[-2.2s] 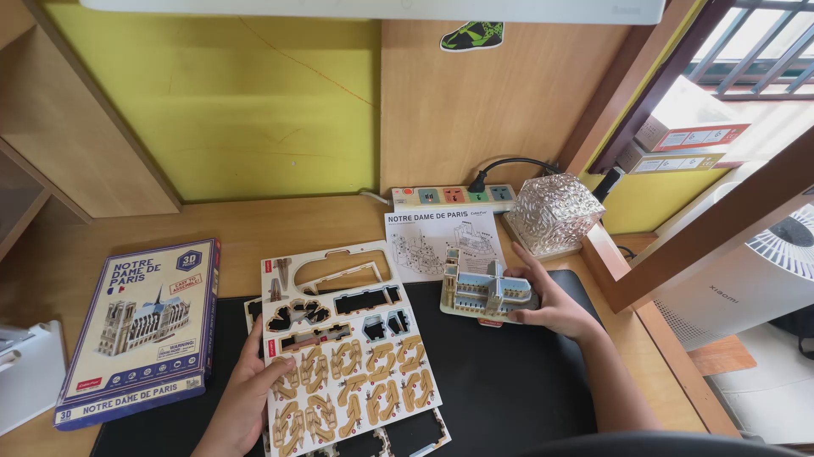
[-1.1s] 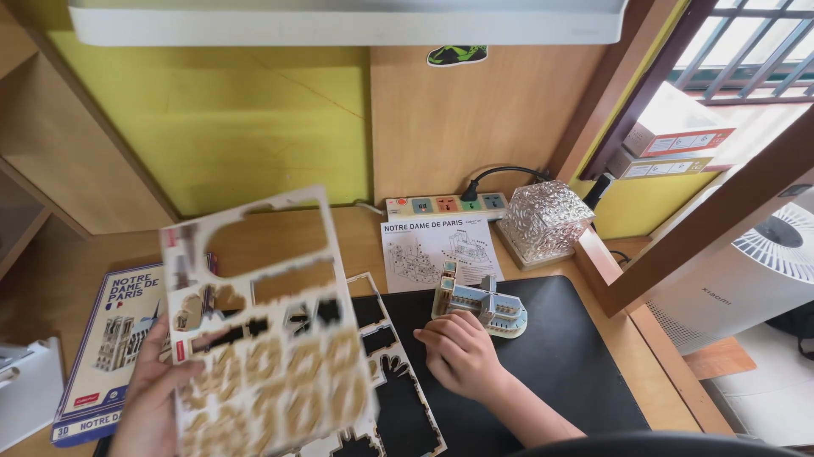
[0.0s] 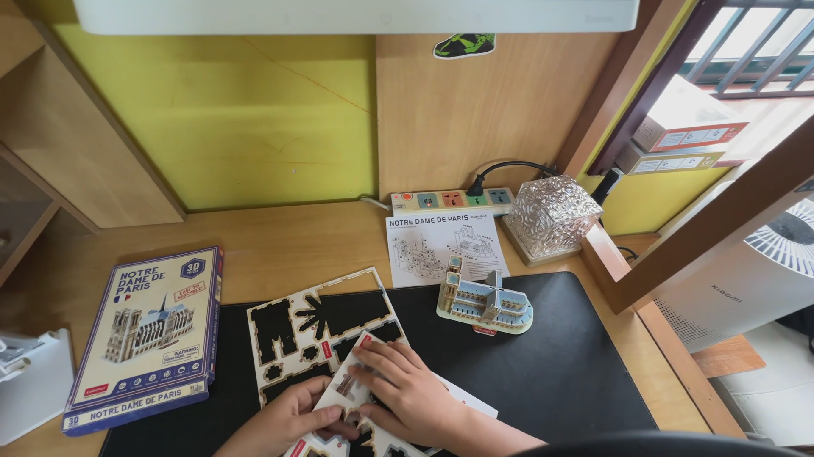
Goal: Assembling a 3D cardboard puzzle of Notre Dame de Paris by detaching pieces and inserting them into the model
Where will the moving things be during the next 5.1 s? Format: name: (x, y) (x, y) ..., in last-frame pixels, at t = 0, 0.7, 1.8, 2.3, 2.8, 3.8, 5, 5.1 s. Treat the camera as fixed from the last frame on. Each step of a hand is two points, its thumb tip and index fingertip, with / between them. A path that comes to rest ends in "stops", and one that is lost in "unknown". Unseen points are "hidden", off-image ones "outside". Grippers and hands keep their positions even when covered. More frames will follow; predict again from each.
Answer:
white punch-out puzzle sheet with tan pieces: (375, 429) (370, 435) (366, 437) (366, 442) (367, 445) (373, 448) (373, 454) (374, 454)
long thin spire piece: hidden (364, 354) (365, 348) (361, 350) (360, 346) (351, 347) (346, 355) (346, 355)
short slotted spire piece: (347, 382) (346, 364) (346, 362) (345, 364) (342, 363) (333, 365) (329, 377) (329, 377)
left hand: (342, 409)/(357, 393) (339, 392)/(354, 373) (334, 391)/(346, 356) (333, 395)/(347, 354) (330, 385)/(344, 345) (322, 376)/(336, 341) (325, 366)/(325, 320) (325, 366)/(325, 319)
right hand: (357, 409)/(352, 372) (360, 390)/(362, 338) (361, 390)/(372, 331) (358, 391)/(370, 330) (358, 389)/(369, 325) (346, 391)/(358, 321) (345, 401)/(355, 329) (344, 402)/(354, 330)

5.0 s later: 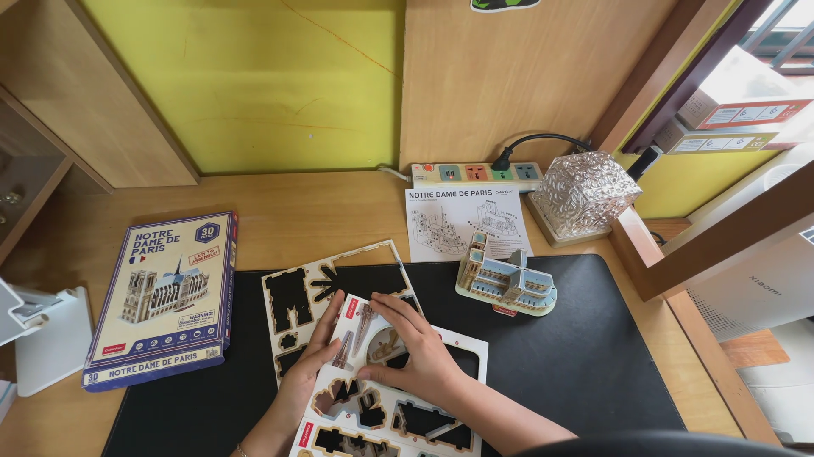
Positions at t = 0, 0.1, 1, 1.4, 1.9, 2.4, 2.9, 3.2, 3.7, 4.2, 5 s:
white punch-out puzzle sheet with tan pieces: (387, 429) (387, 430) (391, 437) stops
long thin spire piece: (361, 329) (362, 329) (352, 349) (351, 353) (350, 357) (348, 361) (354, 351) (353, 357) (361, 341) (368, 334) (389, 318)
short slotted spire piece: (343, 350) (344, 351) (334, 374) (335, 378) (334, 382) (333, 386) (337, 382) (336, 389) (340, 371) (340, 366) (346, 353)
left hand: (340, 340)/(341, 292) (340, 339)/(341, 291) (334, 335)/(334, 307) (340, 334)/(342, 313) (337, 332)/(348, 316) (340, 331)/(359, 327) (347, 357)/(360, 330) (346, 370)/(358, 309) (349, 349)/(340, 297) (344, 350)/(359, 335) (353, 360)/(355, 374)
right hand: (359, 375)/(371, 303) (359, 377)/(371, 304) (353, 402)/(358, 320) (353, 405)/(358, 324) (352, 406)/(357, 328) (352, 411)/(358, 329) (356, 402)/(364, 320) (356, 407)/(361, 325) (368, 366)/(369, 332) (360, 353)/(376, 354) (383, 324)/(385, 334)

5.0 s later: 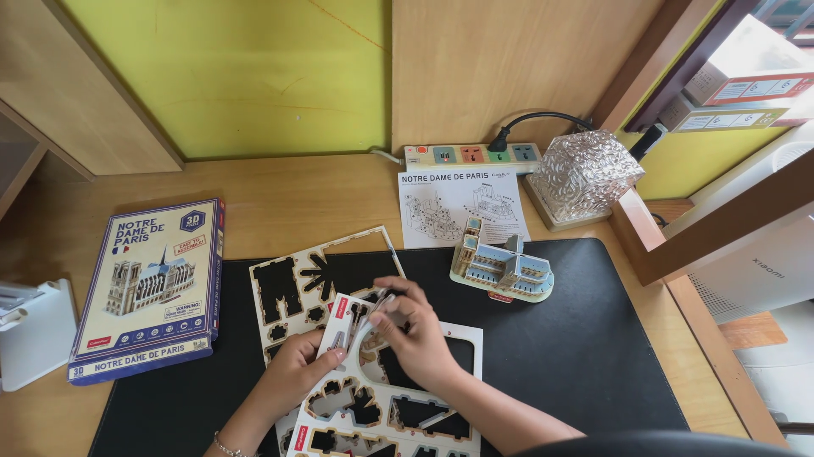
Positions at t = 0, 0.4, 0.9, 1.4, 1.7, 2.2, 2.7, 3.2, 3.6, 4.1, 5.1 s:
long thin spire piece: (378, 308) (400, 285) (407, 271) stops
short slotted spire piece: (337, 343) (342, 335) (337, 342) (334, 353) (335, 354) (335, 355) (336, 359) (336, 360) (339, 355) (348, 348) (349, 343)
left hand: (344, 350)/(347, 364) (331, 335)/(340, 341) (331, 332)/(343, 331) (338, 343)/(350, 333) (335, 352)/(346, 342) (338, 352)/(337, 354) (334, 370)/(341, 364) (326, 369)/(329, 307) (331, 360)/(324, 301) (342, 367)/(340, 316) (345, 367)/(349, 346)
right hand: (373, 314)/(375, 324) (401, 296)/(394, 293) (379, 330)/(371, 320) (335, 372)/(352, 319) (332, 373)/(353, 322) (336, 373)/(357, 319) (334, 374)/(356, 326) (336, 377)/(340, 342) (344, 351)/(346, 348) (351, 341)/(357, 341) (363, 327)/(368, 330)

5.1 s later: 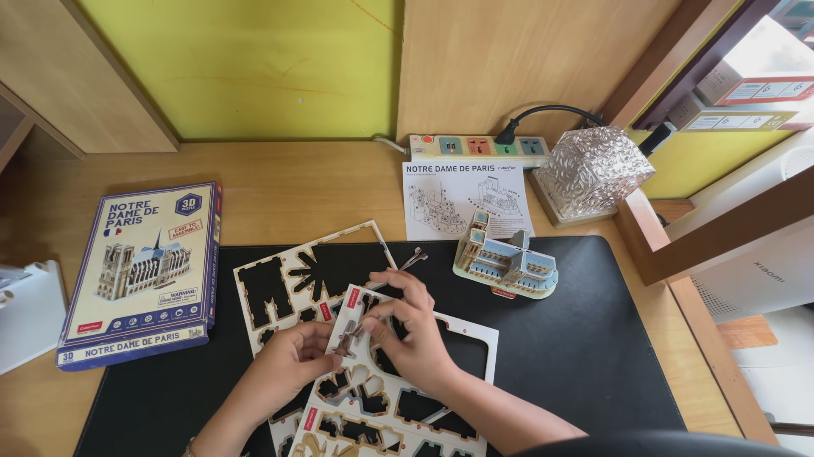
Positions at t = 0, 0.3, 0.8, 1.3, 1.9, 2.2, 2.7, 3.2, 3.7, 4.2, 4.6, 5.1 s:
white punch-out puzzle sheet with tan pieces: (388, 425) (366, 412) (301, 398) stops
short slotted spire piece: (350, 336) (379, 326) (395, 306) (388, 254) (395, 258) (398, 269) (400, 270) (400, 271) (402, 268) stops
left hand: (344, 360)/(348, 339) (326, 349)/(333, 323) (393, 318)/(393, 302) (383, 261)/(382, 257) (389, 262)/(393, 256) (389, 273)/(393, 267) (393, 274)/(400, 270) (395, 273)/(402, 266) (399, 272)/(398, 264) (401, 270)/(400, 261) (402, 270)/(404, 265) (402, 272)/(406, 271)
right hand: (364, 320)/(369, 324) (388, 313)/(385, 320) (403, 298)/(400, 300) (415, 264)/(410, 261) (411, 269)/(411, 265) (435, 254)/(436, 253) (431, 256)/(428, 255) (425, 261)/(421, 262) (427, 258)/(423, 258) (437, 253)/(424, 247) (445, 246)/(433, 246) (444, 246)/(433, 247)

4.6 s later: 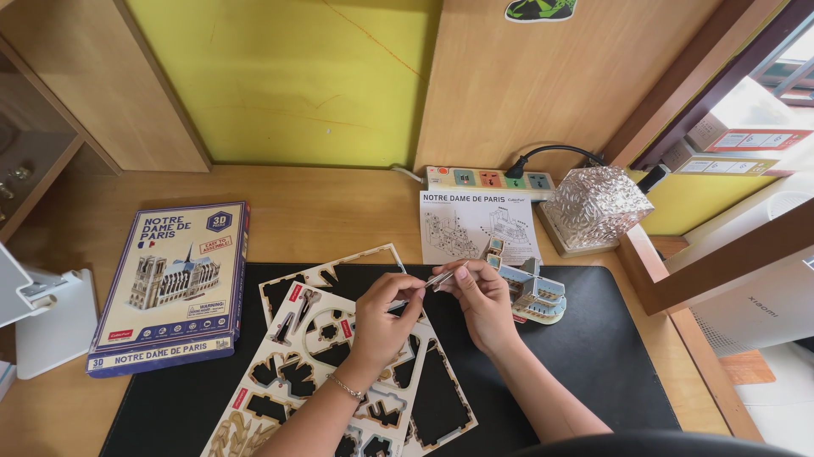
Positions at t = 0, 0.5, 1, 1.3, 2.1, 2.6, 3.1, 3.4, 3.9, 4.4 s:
long thin spire piece: (440, 278) (442, 280) (443, 281) (444, 278) (439, 283) (435, 281) (430, 281) (428, 284) (429, 288) (420, 276)
right hand: (461, 267)/(450, 266) (460, 266)/(450, 267) (460, 267)/(450, 267) (465, 265)/(454, 266) (456, 270)/(445, 269) (454, 270)/(443, 267) (445, 277)/(438, 270) (441, 279)/(433, 274) (438, 279)/(432, 276) (427, 292)/(429, 290)

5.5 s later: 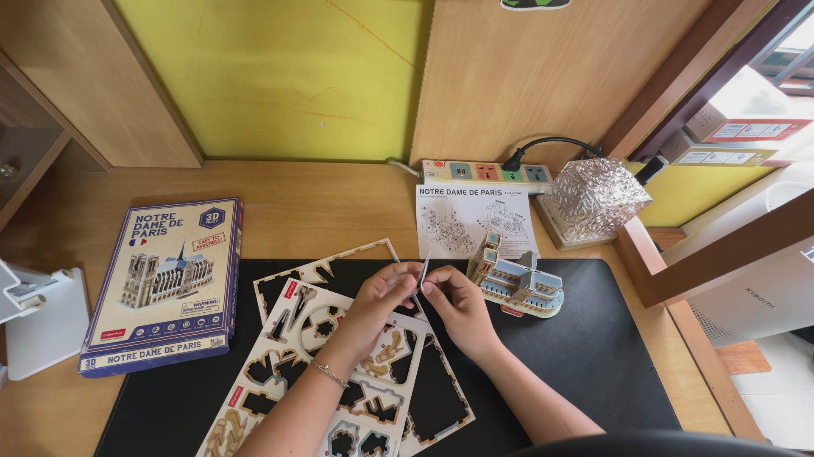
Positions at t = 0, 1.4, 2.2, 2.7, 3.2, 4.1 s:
short slotted spire piece: (417, 284) (417, 285) (395, 293) (395, 291) (396, 286) hidden
left hand: (416, 277)/(424, 268) (421, 282)/(426, 273) (409, 278)/(412, 277) (411, 277)/(414, 278) (405, 278)/(413, 280) (414, 280)/(419, 281)

